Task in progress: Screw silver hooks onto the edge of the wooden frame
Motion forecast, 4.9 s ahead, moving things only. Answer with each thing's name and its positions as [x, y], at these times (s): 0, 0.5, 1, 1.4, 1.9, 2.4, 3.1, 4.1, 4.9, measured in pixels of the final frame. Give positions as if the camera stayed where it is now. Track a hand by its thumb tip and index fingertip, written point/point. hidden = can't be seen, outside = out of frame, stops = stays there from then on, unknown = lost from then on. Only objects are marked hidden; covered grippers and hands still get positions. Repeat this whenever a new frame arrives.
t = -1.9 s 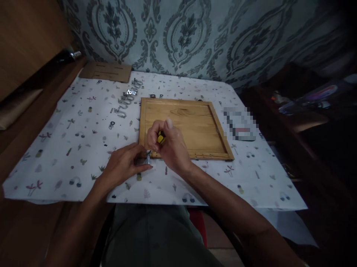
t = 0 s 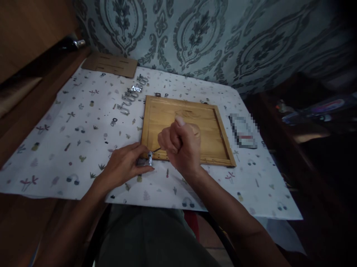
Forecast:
yellow-handled screwdriver: [161, 148] [159, 147] [158, 147] [165, 139] [161, 139] [166, 141] [169, 141] [162, 146] [166, 145]
right hand: [185, 106]/[184, 147] [178, 109]/[177, 147] [170, 109]/[172, 147] [177, 111]/[163, 141] [167, 112]/[160, 137] [179, 118]/[168, 140] [173, 121]/[170, 144] [156, 136]/[148, 141] [162, 122]/[151, 125]

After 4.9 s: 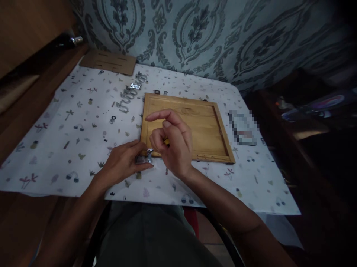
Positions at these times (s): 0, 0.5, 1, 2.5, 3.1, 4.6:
yellow-handled screwdriver: [165, 142] [160, 143] hidden [162, 136] hidden [156, 149]
right hand: [161, 118]/[149, 121] [152, 123]/[160, 150] [161, 115]/[165, 150] [154, 117]/[149, 135] [157, 112]/[165, 143] [174, 117]/[172, 150]

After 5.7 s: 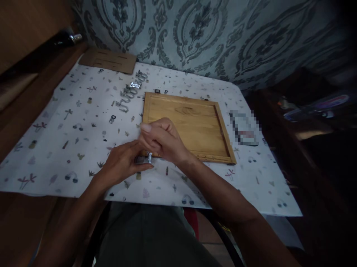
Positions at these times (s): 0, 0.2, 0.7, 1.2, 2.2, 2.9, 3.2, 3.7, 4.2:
yellow-handled screwdriver: hidden hidden [154, 150] [155, 149] [153, 144] [161, 135] [163, 134] [159, 142] [152, 150]
right hand: [140, 124]/[164, 147] [150, 121]/[161, 151] [167, 118]/[164, 151] [176, 107]/[175, 149] [138, 126]/[142, 150] [162, 105]/[156, 115] [174, 105]/[152, 118] [160, 110]/[160, 142] [160, 118]/[160, 148]

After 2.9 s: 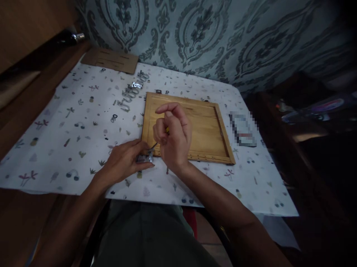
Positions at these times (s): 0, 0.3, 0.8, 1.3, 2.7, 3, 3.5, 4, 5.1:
yellow-handled screwdriver: [163, 134] [165, 133] [161, 140] [155, 148] [165, 138] [157, 142] [155, 146] [155, 147] [164, 135]
right hand: [164, 105]/[159, 114] [176, 104]/[155, 117] [163, 109]/[162, 141] [163, 117]/[162, 147] [164, 113]/[159, 137] [150, 125]/[163, 148] [164, 106]/[169, 142] [169, 109]/[168, 145] [171, 110]/[159, 134]

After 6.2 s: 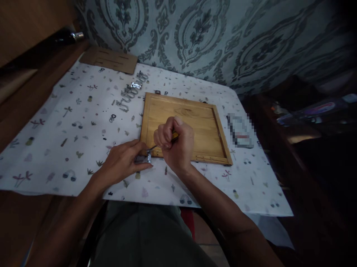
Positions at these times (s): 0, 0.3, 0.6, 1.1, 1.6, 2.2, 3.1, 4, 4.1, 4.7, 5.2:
yellow-handled screwdriver: [168, 138] [162, 142] [155, 143] [154, 148] [154, 148] [154, 147] [157, 147] [154, 147] [153, 148] hidden hidden
right hand: [181, 108]/[170, 139] [162, 116]/[157, 147] [146, 126]/[161, 152] [165, 109]/[169, 145] [164, 109]/[168, 146] [165, 109]/[167, 146] [182, 105]/[179, 146] [171, 109]/[172, 147] [166, 110]/[168, 147] [152, 113]/[166, 143] [157, 113]/[167, 145]

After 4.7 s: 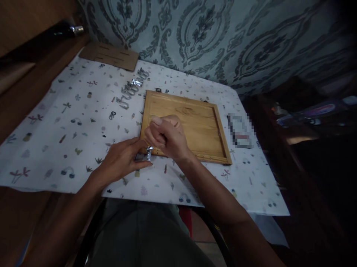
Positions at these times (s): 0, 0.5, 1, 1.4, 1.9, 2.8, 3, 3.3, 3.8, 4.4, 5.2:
yellow-handled screwdriver: hidden hidden hidden hidden hidden hidden hidden hidden [155, 147] [160, 140] [157, 143]
right hand: [153, 110]/[167, 141] [159, 109]/[168, 143] [161, 117]/[171, 147] [165, 117]/[174, 149] [161, 118]/[170, 149] [149, 121]/[169, 145] [151, 118]/[164, 149] [162, 112]/[165, 148] [174, 98]/[171, 142] [158, 112]/[154, 136] [148, 115]/[147, 149]

